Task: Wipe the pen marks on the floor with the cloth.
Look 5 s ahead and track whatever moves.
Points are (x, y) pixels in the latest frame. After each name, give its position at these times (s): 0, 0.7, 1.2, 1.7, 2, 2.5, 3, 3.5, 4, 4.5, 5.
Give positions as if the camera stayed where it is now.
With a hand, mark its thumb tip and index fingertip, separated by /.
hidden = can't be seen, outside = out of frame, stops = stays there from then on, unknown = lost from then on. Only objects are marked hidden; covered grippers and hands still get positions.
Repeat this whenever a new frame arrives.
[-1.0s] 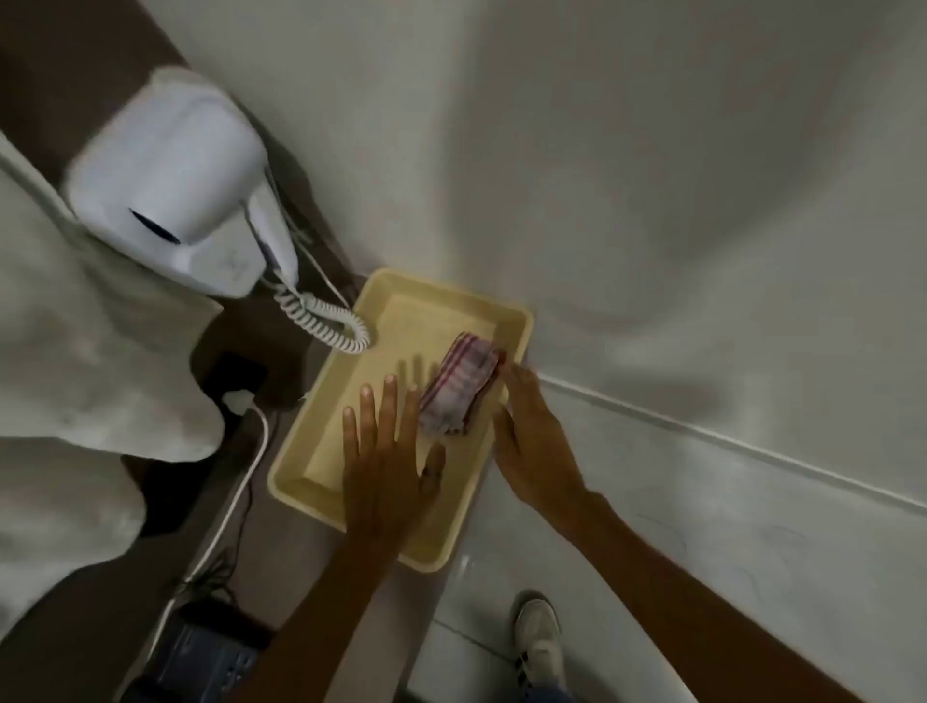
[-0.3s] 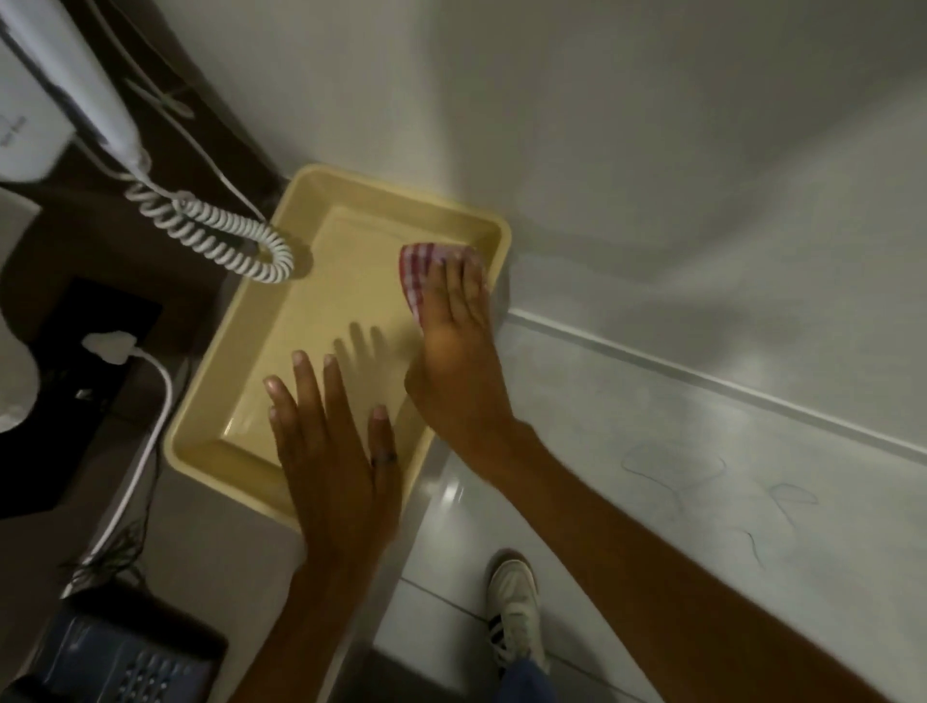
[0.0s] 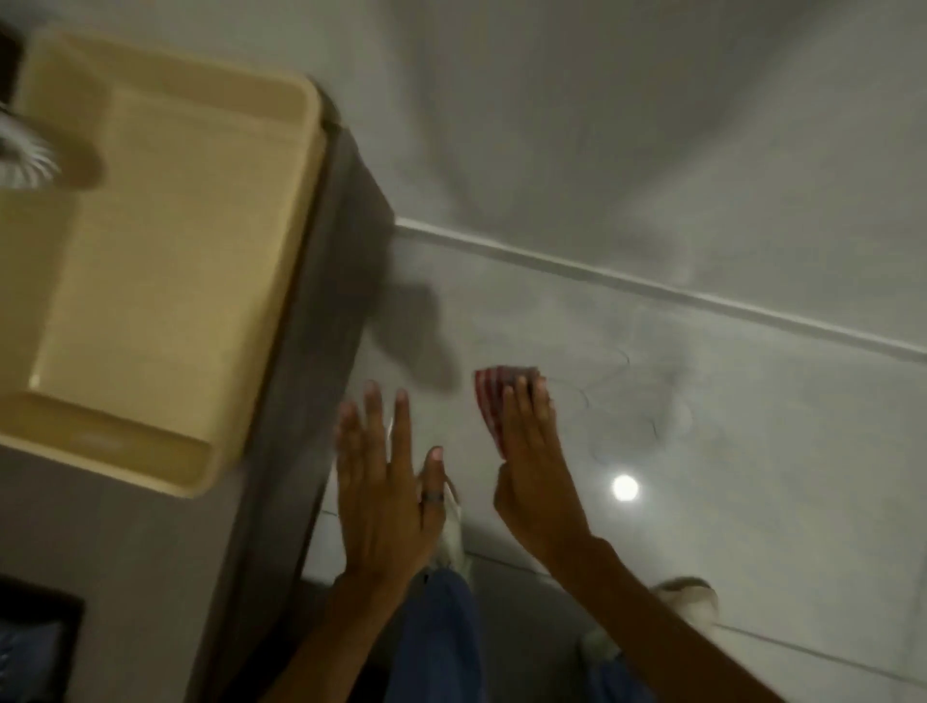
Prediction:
red and white checkered cloth: (507, 406) (664, 463) (679, 384) (668, 391) (571, 491) (566, 442) (650, 390) (555, 422) (567, 357) (536, 367) (600, 389)
left hand: (433, 448)/(394, 391) (512, 401)/(495, 372) stops
right hand: (516, 460)/(519, 388) (628, 467)/(668, 449) (659, 392)/(676, 363) (652, 409)/(665, 378) (581, 523)/(564, 493) (558, 474)/(556, 439) (623, 395)/(647, 371) (553, 450)/(544, 419) (556, 380)/(558, 346) (524, 387)/(531, 355) (579, 402)/(592, 376)

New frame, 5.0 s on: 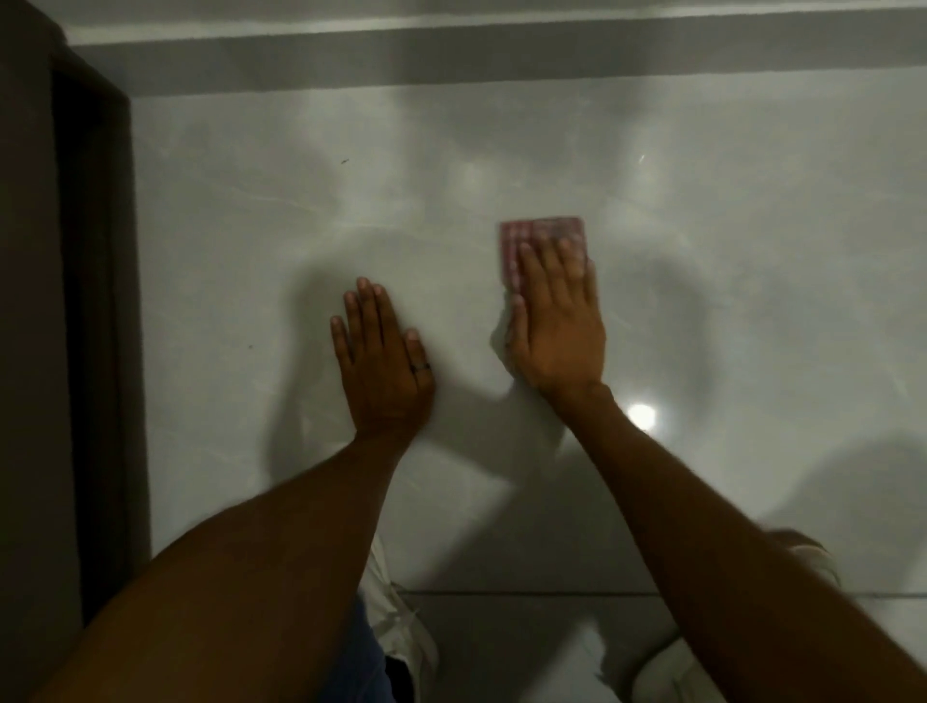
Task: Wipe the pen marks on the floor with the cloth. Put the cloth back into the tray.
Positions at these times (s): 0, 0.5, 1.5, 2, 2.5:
red and white checkered cloth: (546, 261) (597, 368) (548, 402) hidden hidden
left hand: (402, 329)/(366, 290) (401, 328)/(365, 290) (374, 361)/(361, 353) unknown
right hand: (517, 295)/(529, 244) (615, 400)/(572, 365) (536, 464)/(523, 388) unknown

